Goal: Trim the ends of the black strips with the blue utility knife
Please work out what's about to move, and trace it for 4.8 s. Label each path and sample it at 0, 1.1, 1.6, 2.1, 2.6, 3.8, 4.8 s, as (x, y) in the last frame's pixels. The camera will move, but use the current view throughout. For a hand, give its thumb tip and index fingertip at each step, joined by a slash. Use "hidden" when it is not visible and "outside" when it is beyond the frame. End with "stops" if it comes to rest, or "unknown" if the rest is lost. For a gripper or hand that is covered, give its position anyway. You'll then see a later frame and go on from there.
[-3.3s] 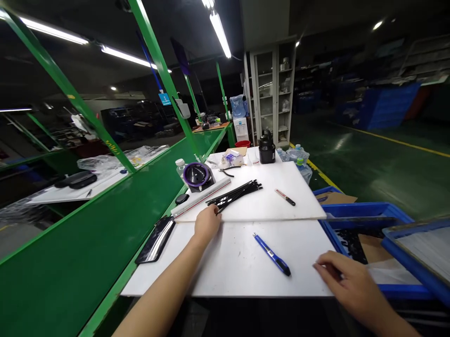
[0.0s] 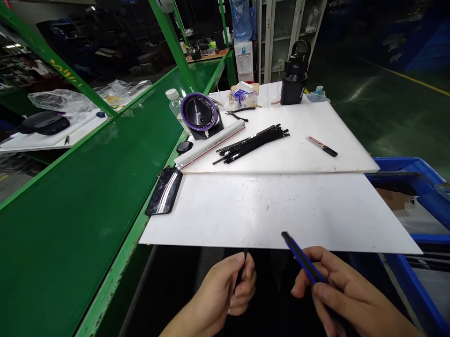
blue utility knife: (308, 267) (271, 258) (268, 255) (267, 252) (272, 255) stops
thin black strip: (238, 279) (229, 306) (230, 304) (231, 307) stops
left hand: (244, 255)/(247, 277) (254, 246)/(254, 266) (255, 247)/(253, 266) (257, 251)/(257, 269) (254, 247)/(255, 265) (258, 247)/(255, 266) (258, 247)/(254, 266)
right hand: (306, 276)/(292, 263) (295, 282)/(266, 250) (295, 282)/(267, 248) (301, 282)/(272, 247) (296, 279)/(269, 248) (298, 289)/(270, 253) (301, 288)/(271, 252)

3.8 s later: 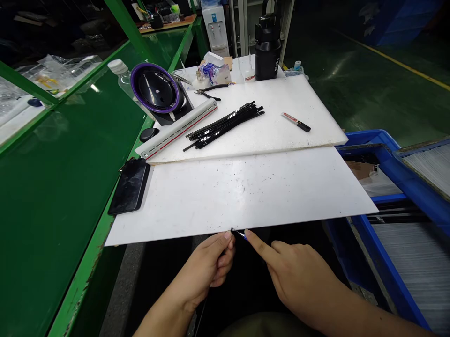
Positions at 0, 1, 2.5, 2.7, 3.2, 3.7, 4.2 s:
right hand: (273, 262)/(247, 235) (276, 261)/(247, 234) (269, 254)/(244, 229) (269, 256)/(244, 231) (271, 257)/(246, 232) (273, 259)/(245, 233) (269, 257)/(245, 231)

